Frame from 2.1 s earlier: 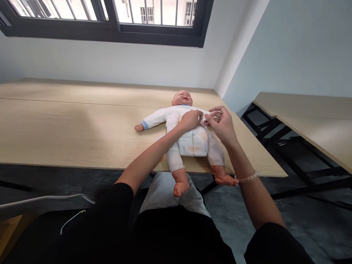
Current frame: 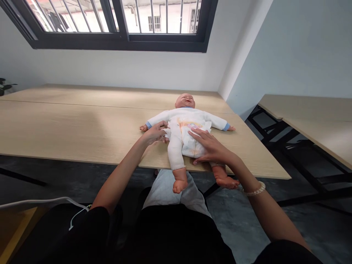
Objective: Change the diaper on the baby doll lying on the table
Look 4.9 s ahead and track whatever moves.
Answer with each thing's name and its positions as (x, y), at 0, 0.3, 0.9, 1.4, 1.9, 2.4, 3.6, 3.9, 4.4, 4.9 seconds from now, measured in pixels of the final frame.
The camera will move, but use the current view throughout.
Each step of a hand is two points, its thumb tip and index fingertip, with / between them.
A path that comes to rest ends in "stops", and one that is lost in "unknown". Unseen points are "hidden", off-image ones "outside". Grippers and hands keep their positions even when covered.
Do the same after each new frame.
left hand: (169, 134)/(169, 129) (170, 130)/(166, 127) (176, 136)/(171, 128) (177, 137)/(172, 128) (165, 123)/(164, 122) (174, 136)/(167, 131) (163, 127)/(159, 127) (164, 125)/(159, 126) (161, 124)/(156, 124) (163, 123)/(158, 123)
right hand: (193, 163)/(186, 132) (192, 156)/(185, 133) (168, 130)/(165, 131) (171, 131)/(168, 132) (166, 136)/(169, 133) (169, 126)/(176, 129) (174, 125)/(176, 126) (170, 125)/(169, 125) (168, 129)/(165, 130) (168, 135)/(170, 136)

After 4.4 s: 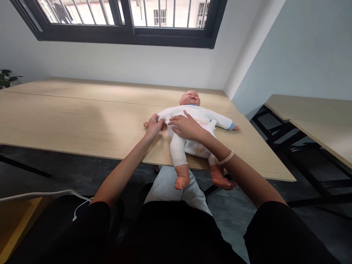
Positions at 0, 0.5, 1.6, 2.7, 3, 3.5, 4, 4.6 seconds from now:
left hand: (165, 121)/(160, 121) (167, 120)/(163, 121) (190, 127)/(189, 132) (195, 138)/(196, 127) (197, 145)/(198, 130) (184, 148)/(182, 141) (184, 143)/(185, 142) (187, 141)/(188, 143)
right hand: (173, 127)/(169, 128) (172, 132)/(174, 133) (193, 104)/(188, 109) (203, 146)/(202, 135) (198, 149)/(196, 135) (210, 145)/(212, 142) (204, 151)/(203, 149) (201, 146)/(200, 146)

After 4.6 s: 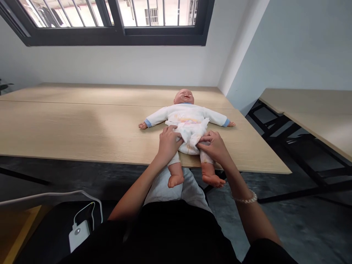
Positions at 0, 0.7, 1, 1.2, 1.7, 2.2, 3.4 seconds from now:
left hand: (182, 140)/(183, 141) (176, 138)/(176, 139) (185, 146)/(180, 141) (184, 141)/(179, 141) (183, 145)/(174, 132) (181, 143)/(179, 139) (186, 154)/(181, 142)
right hand: (195, 144)/(195, 144) (208, 142)/(210, 145) (201, 145)/(204, 142) (200, 141)/(203, 142) (199, 150)/(207, 140) (189, 151)/(202, 141) (193, 147)/(202, 134)

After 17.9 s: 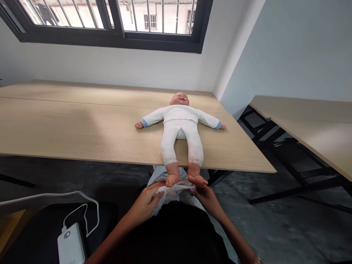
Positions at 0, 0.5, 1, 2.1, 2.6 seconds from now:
white patterned diaper: (176, 193) (173, 200) (169, 197) (171, 216) (178, 222)
left hand: (166, 190)/(172, 189) (160, 187)/(159, 193) (161, 185)/(161, 184) (160, 172)/(160, 179) (178, 216)/(174, 186)
right hand: (189, 190)/(188, 189) (200, 183)/(199, 183) (185, 198)/(185, 197) (178, 211)/(184, 204) (187, 194)/(186, 193)

